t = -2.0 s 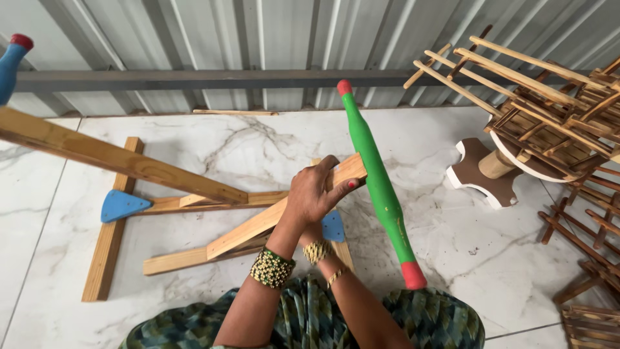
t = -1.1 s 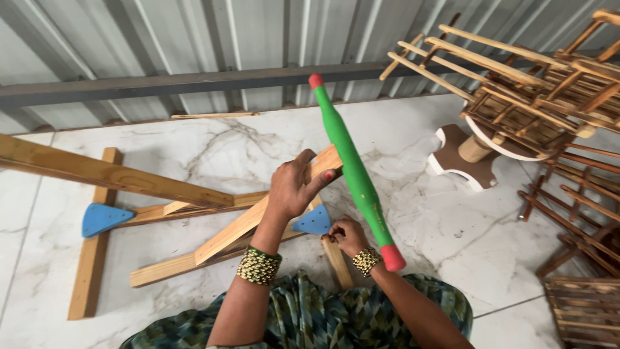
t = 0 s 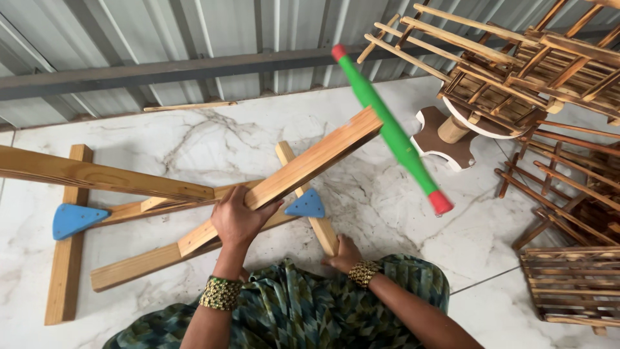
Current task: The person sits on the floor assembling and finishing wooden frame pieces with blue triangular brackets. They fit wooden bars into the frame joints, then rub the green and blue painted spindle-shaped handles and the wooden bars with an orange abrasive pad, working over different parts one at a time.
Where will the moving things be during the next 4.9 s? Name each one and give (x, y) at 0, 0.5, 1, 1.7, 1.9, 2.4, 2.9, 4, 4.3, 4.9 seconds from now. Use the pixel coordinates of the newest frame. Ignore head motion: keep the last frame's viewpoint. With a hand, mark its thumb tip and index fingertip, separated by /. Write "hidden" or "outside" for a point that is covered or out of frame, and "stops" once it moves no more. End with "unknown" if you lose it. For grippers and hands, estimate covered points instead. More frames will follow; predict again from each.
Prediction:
wooden walker frame with green handle: (276, 186) (349, 143) (324, 117) (260, 122) (261, 123) (262, 116) (270, 111) stops
orange abrasive pad: hidden hidden hidden (338, 243) (333, 231) (321, 199) (336, 200) (312, 198) (307, 200) (297, 204)
left hand: (280, 202)/(250, 198) (360, 163)/(333, 138) (367, 259)/(335, 208) (329, 239)/(311, 215) (313, 230)/(289, 202) (303, 231)/(270, 192) (305, 204)/(298, 187) (277, 193)/(299, 172) (280, 199)/(297, 174) (278, 208)/(287, 180)
right hand: (321, 257)/(333, 231) (346, 234)/(344, 221) (350, 236)/(353, 229) (347, 219)/(333, 199) (335, 199)/(330, 182) (316, 205)/(317, 180) (336, 190)/(335, 180) (314, 198)/(311, 178) (320, 200)/(311, 190) (302, 202)/(291, 200)

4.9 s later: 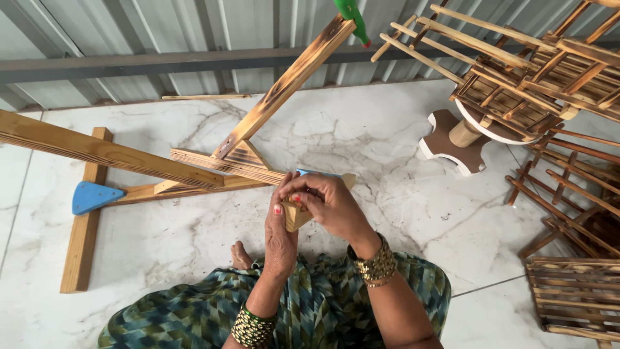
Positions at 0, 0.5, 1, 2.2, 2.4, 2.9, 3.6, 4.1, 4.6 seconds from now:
wooden walker frame with green handle: (271, 102) (272, 99) (280, 94) (276, 98) (276, 97) (276, 102) (275, 99) (278, 109) (303, 115)
orange abrasive pad: (295, 201) (310, 205) (309, 212) (337, 194) (323, 192) hidden hidden (340, 192) (366, 213)
left hand: (275, 203)/(287, 175) (276, 190)/(299, 169) (279, 186)/(307, 175) (277, 205)/(300, 186) (275, 203)/(304, 189) (272, 228)/(302, 221) (272, 225)/(303, 219) (255, 228)/(289, 221) (223, 235)/(264, 235)
right hand: (301, 199)/(290, 196) (317, 208)/(314, 195) (316, 212)/(313, 199) (340, 191)/(336, 183) (329, 195)/(324, 185) (337, 179)/(330, 178) (324, 190)/(317, 188) (339, 184)/(335, 179) (363, 208)/(358, 201)

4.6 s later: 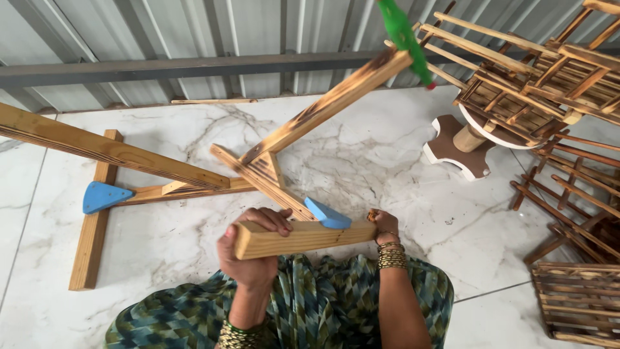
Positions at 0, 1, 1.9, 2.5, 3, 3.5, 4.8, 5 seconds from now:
wooden walker frame with green handle: (310, 116) (313, 105) (317, 91) (281, 92) (304, 91) (308, 88) (302, 93) (302, 96)
orange abrasive pad: (372, 215) hidden (265, 186) (277, 181) (285, 178) (296, 177) (310, 154) (310, 156)
left hand: (231, 230)/(272, 231) (253, 179)/(244, 172) (227, 187)/(223, 178) (201, 200)/(213, 190) (209, 192)/(220, 184) (207, 189)/(219, 183) (198, 201)/(217, 199) (196, 200)/(214, 197)
right hand: (369, 211)/(364, 204) (379, 216)/(369, 224) (267, 186)/(264, 180) (263, 170)/(260, 170) (282, 177)/(282, 165) (294, 175)/(295, 169) (318, 144)/(315, 142) (315, 148)/(312, 149)

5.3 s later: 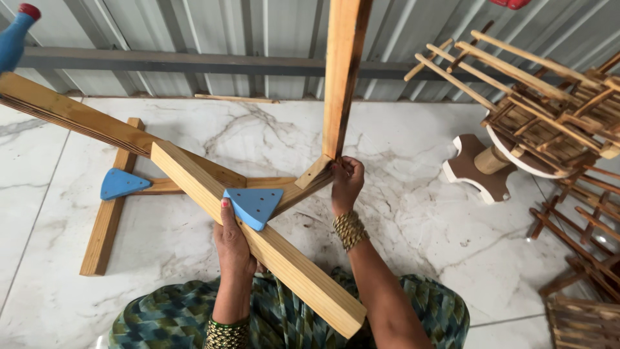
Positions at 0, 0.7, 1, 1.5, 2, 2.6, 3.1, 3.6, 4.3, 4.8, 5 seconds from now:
wooden walker frame with green handle: (338, 107) (347, 108) (340, 107) (341, 109) (343, 111) (345, 144) (361, 117) (312, 110) (362, 110) (392, 122) (404, 128)
orange abrasive pad: (336, 171) (332, 178) (330, 176) (317, 179) (356, 110) (327, 97) (319, 183) (347, 256) (407, 237) (417, 241) (423, 238)
left hand: (222, 203)/(240, 199) (233, 202)/(246, 197) (229, 203)/(246, 200) (227, 206)/(243, 200) (231, 212)/(249, 209) (238, 214)/(250, 210) (240, 216)/(254, 210) (220, 217)/(242, 208) (286, 218)/(295, 210) (343, 215)/(346, 218) (361, 215)/(361, 213)
right hand: (335, 163)/(340, 159) (326, 177)/(328, 173) (327, 177)/(327, 172) (326, 175)/(319, 177) (357, 117)/(356, 118) (342, 92)/(343, 79) (319, 189)/(312, 187) (368, 259)/(355, 246) (393, 272)/(417, 252) (411, 255)/(423, 244) (419, 250)/(427, 239)

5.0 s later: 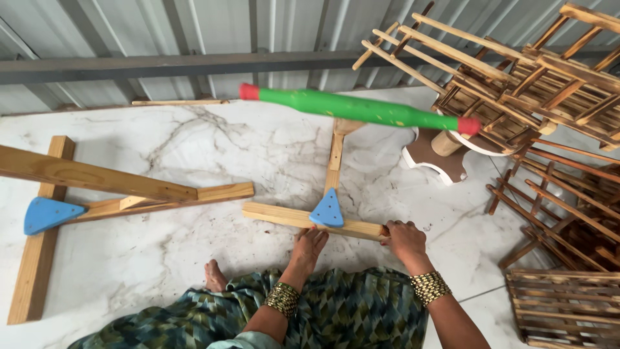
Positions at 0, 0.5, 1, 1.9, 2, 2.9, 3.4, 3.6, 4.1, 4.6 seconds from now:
wooden walker frame with green handle: (342, 128) (359, 144) stops
wooden walker frame with blue handle: (79, 174) (79, 174) (80, 174) (208, 191) (219, 193) (221, 190) (197, 192) (210, 197) (213, 193) (204, 187)
orange abrasive pad: (385, 231) (425, 213) (389, 215) (300, 227) (301, 230) (274, 214) (275, 226) (275, 232) (187, 165) (126, 79)
left hand: (317, 218)/(320, 214) (150, 188)/(92, 204) (128, 182)/(104, 178) (246, 216)/(233, 218) (258, 220)/(244, 222) (265, 233)/(259, 215) (137, 181)/(179, 161) (143, 182)/(184, 163) (149, 187)/(178, 160) (147, 186)/(174, 157)
right hand: (382, 243)/(389, 231) (432, 215)/(431, 213) (386, 219)/(390, 217) (298, 237)/(296, 229) (304, 234)/(303, 231) (275, 212)/(278, 210) (198, 192)/(195, 182) (271, 237)/(270, 234) (191, 162)/(190, 153) (140, 73)/(113, 63)

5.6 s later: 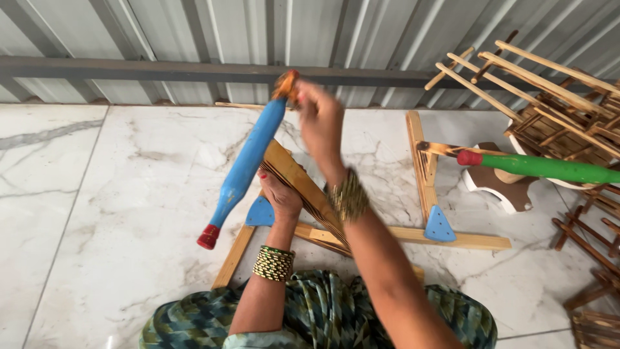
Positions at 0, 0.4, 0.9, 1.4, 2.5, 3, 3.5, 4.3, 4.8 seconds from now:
wooden walker frame with blue handle: (302, 186) (305, 190) (326, 211) (312, 198) (313, 200) (281, 164) (308, 192) (326, 203) (307, 188)
orange abrasive pad: (286, 87) (289, 123) (293, 174) hidden (361, 265) (281, 147) (333, 207) (256, 129) (292, 64)
right hand: (301, 97)/(292, 85) (336, 224)/(324, 197) (306, 206)/(299, 171) (358, 258)/(365, 222) (360, 249)/(363, 247) (284, 165)/(287, 139) (334, 202)/(335, 205) (257, 150)/(242, 142) (294, 55)/(283, 58)

